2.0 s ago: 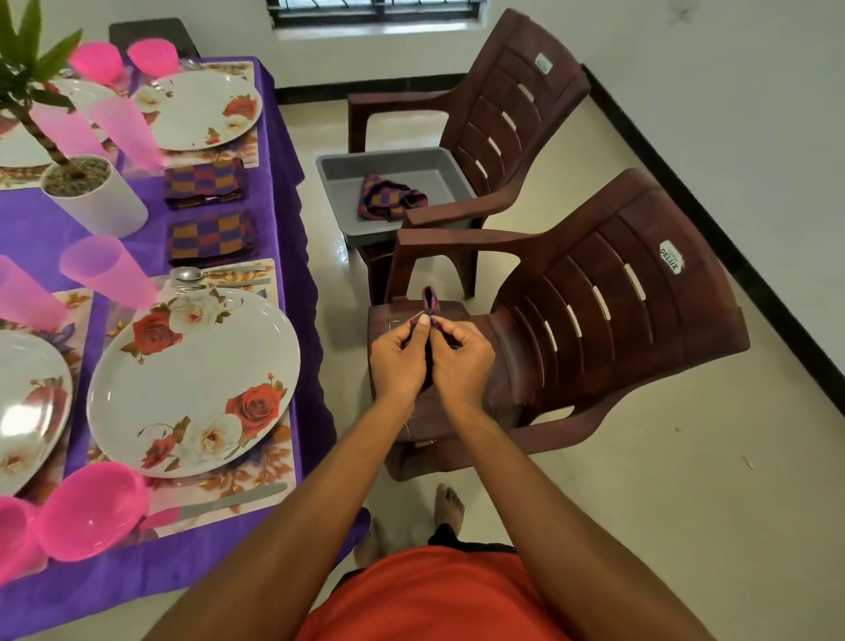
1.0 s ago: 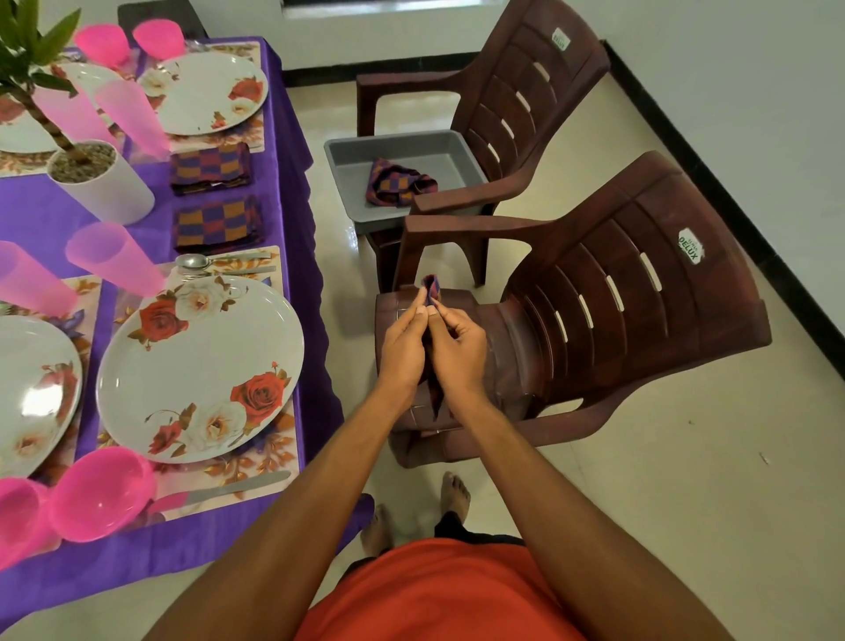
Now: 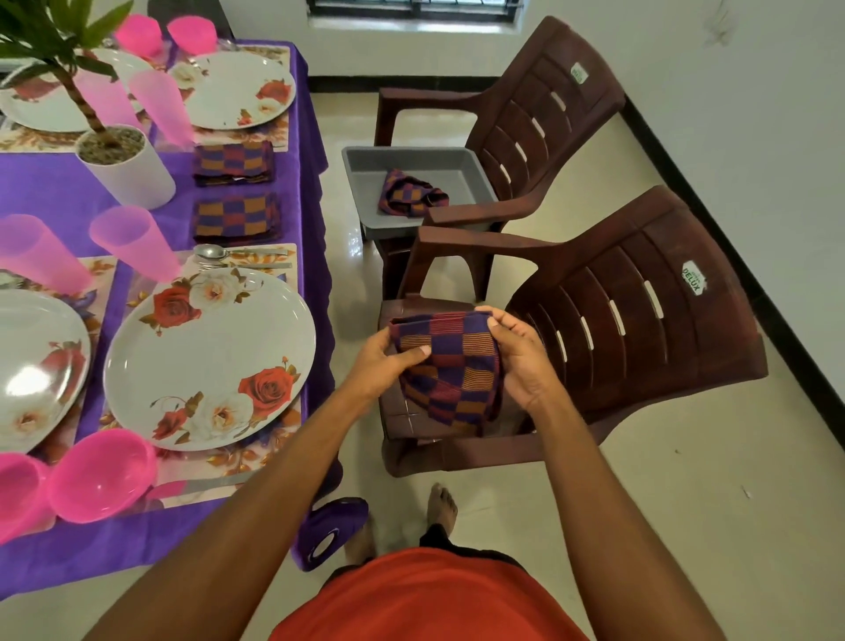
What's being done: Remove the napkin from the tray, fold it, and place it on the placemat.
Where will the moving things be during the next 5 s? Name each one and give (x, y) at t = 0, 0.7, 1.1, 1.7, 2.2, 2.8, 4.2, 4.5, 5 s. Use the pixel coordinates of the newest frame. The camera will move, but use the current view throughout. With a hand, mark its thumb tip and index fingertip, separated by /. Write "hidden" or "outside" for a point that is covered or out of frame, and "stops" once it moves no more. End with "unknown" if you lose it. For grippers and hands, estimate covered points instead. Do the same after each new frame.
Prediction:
checkered cloth napkin: (449, 366) (427, 358) (401, 403) (427, 390) (450, 378) (439, 408) (422, 442) (430, 488) (320, 485)
left hand: (424, 347)/(416, 323) (390, 305)/(400, 303) (423, 331)/(424, 337) (407, 365)/(408, 369) (410, 386)/(413, 368) (434, 351)/(439, 359) (384, 407)/(387, 404) (416, 427)/(414, 420) (264, 448)/(243, 432)
right hand: (486, 322)/(474, 314) (453, 378)/(454, 356) (409, 353)/(402, 308) (486, 340)/(471, 338) (490, 335)/(475, 336) (500, 370)/(485, 381) (458, 426)/(462, 418) (413, 459)/(417, 439) (358, 461)/(363, 429)

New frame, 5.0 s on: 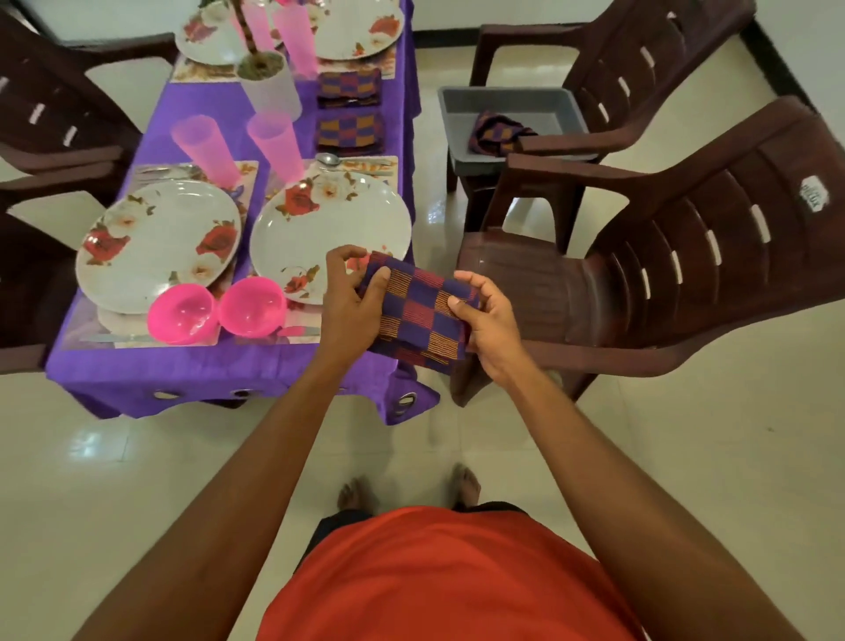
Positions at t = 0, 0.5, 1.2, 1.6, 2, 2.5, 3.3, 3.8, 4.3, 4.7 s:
checkered cloth napkin: (417, 313) (192, 306) (94, 215) (77, 182) (79, 142) (154, 130) (180, 148) (179, 148) (195, 139) (195, 139)
left hand: (380, 269)/(365, 256) (125, 281)/(137, 286) (39, 195)/(40, 179) (14, 147)/(20, 146) (26, 123)/(18, 119) (128, 132)/(130, 124) (155, 147)/(152, 126) (161, 139)/(164, 125) (114, 103)/(124, 99) (158, 96)/(170, 98)
right hand: (448, 303)/(454, 281) (219, 278)/(217, 251) (136, 180)/(138, 195) (102, 157)/(109, 154) (96, 114)/(98, 96) (166, 115)/(165, 92) (192, 138)/(196, 112) (169, 135)/(185, 118) (126, 105)/(131, 116) (220, 103)/(222, 116)

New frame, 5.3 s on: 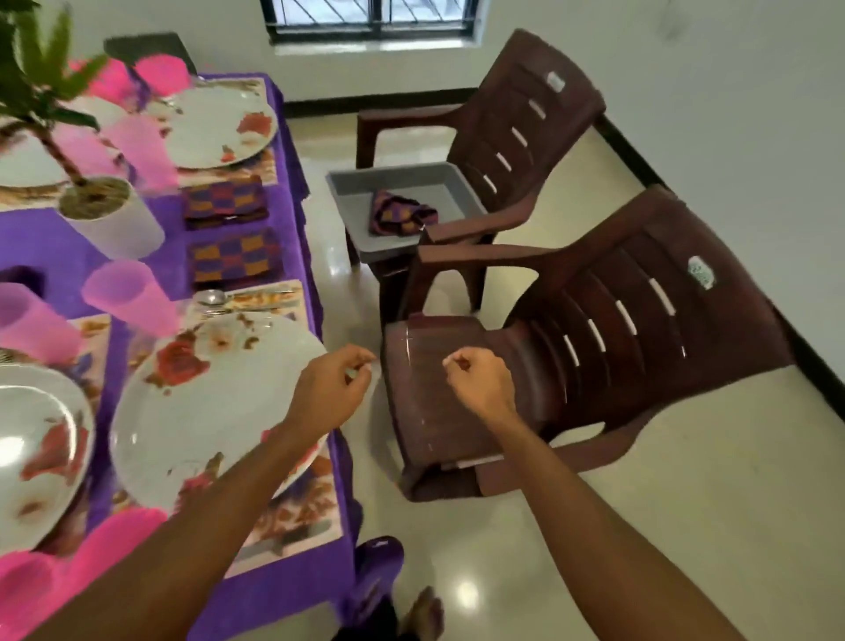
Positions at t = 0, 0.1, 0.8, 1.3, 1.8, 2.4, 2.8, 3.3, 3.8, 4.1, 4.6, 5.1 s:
checkered cloth napkin: (400, 215) (400, 215) (400, 215) (400, 215) (404, 208) (405, 180) (410, 169) (432, 307) (478, 348) (472, 389) (465, 429) (456, 498)
left hand: (367, 366)/(373, 360) (384, 357)/(388, 352) (391, 298)/(397, 296) (379, 221)/(374, 218) (382, 221)/(380, 224) (389, 137)/(391, 139) (396, 105)/(407, 109) (406, 343)/(415, 350) (410, 410)/(402, 416) (399, 415)/(418, 406) (342, 447)/(346, 435) (355, 492)/(369, 482)
right hand: (448, 360)/(443, 364) (456, 354)/(452, 359) (443, 248)/(444, 244) (420, 214)/(430, 227) (427, 212)/(434, 223) (428, 205)/(432, 198) (428, 218)/(418, 227) (444, 251)/(437, 239) (515, 287)/(485, 266) (542, 289)/(513, 260) (558, 371)/(548, 329) (558, 444)/(578, 441)

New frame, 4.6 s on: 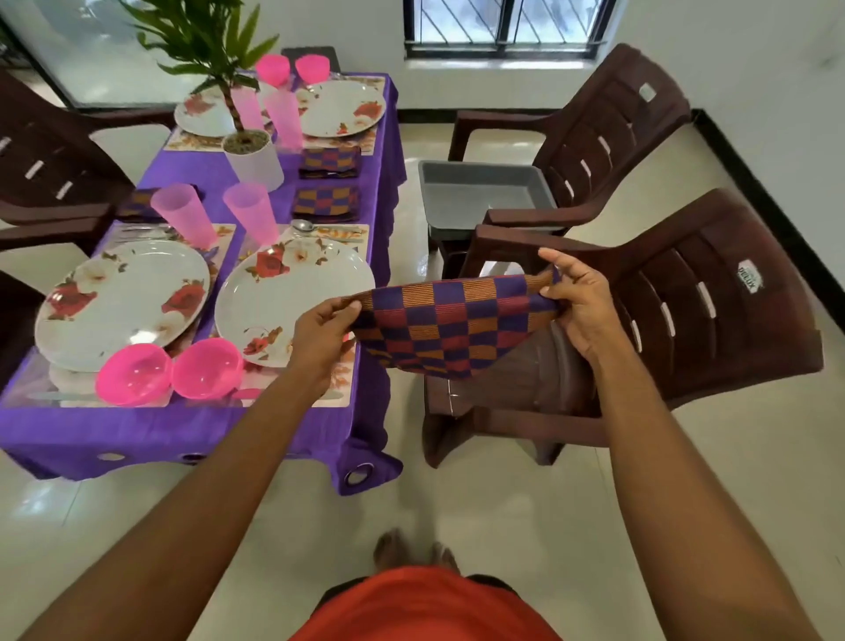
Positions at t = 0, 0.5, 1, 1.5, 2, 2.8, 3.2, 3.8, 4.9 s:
checkered cloth napkin: (452, 325) (426, 362) (180, 400) outside outside outside outside outside outside
left hand: (356, 309)/(361, 303) (349, 310)/(358, 303) (68, 339)/(75, 330) outside outside outside outside outside outside
right hand: (542, 299)/(538, 259) (530, 360)/(545, 357) (291, 317)/(298, 320) outside outside outside outside outside (49, 240)/(50, 226)

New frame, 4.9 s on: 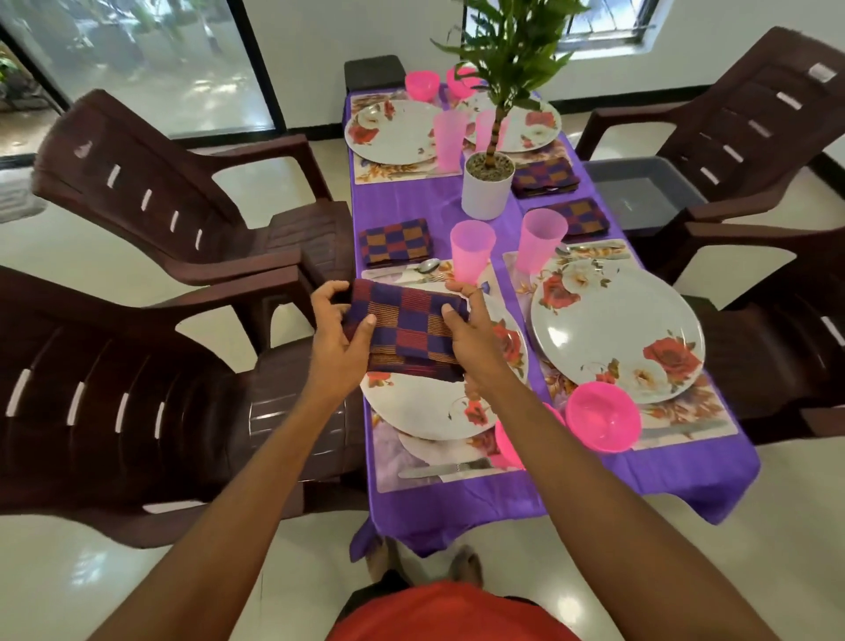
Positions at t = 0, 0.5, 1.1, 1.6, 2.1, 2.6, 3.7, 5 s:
checkered cloth napkin: (408, 328) (423, 334) (360, 252) (386, 190) (393, 191) stops
left hand: (369, 314)/(348, 288) (385, 338)/(394, 304) (343, 268)/(327, 234) (373, 203)/(368, 185) (383, 199)/(370, 177) (391, 195)/(378, 178) (371, 320)/(368, 317) (383, 311)/(382, 307)
right hand: (449, 306)/(446, 289) (457, 306)/(448, 298) (389, 262)/(384, 238) (402, 189)/(402, 182) (407, 191)/(411, 178) (400, 194)/(408, 178) (459, 296)/(458, 290) (402, 280)/(399, 280)

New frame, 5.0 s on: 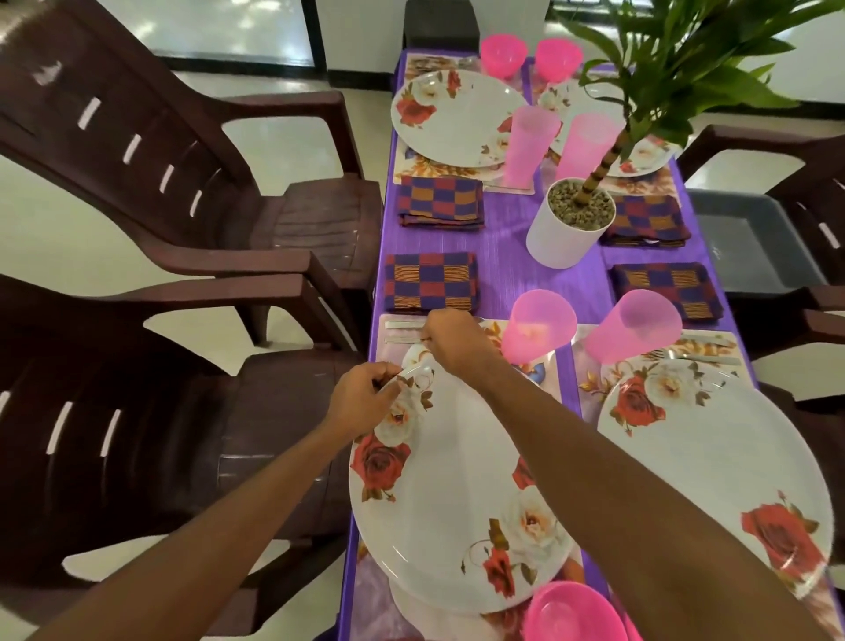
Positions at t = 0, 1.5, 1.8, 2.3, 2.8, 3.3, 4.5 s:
white floral plate: (459, 482) (461, 465) (465, 473) stops
white floral plate: (720, 476) (720, 476) (720, 476) (720, 476) (720, 476) (720, 476) (660, 454)
pink plastic bowl: (574, 617) (574, 617) (574, 617) (564, 623) (563, 614) (562, 616) (558, 636)
steel table knife: hidden outside outside (496, 636) outside (464, 638) hidden
left hand: (399, 381)/(399, 370) (371, 430)/(372, 410) (375, 467)/(372, 452) outside/(479, 639) outside outside/(431, 636) (627, 514)/(613, 472)
right hand: (431, 340)/(427, 335) (573, 457)/(570, 460) (562, 499)/(560, 478) (599, 611)/(598, 575) (618, 600)/(599, 592) (616, 599)/(601, 600) (837, 517)/(840, 501)

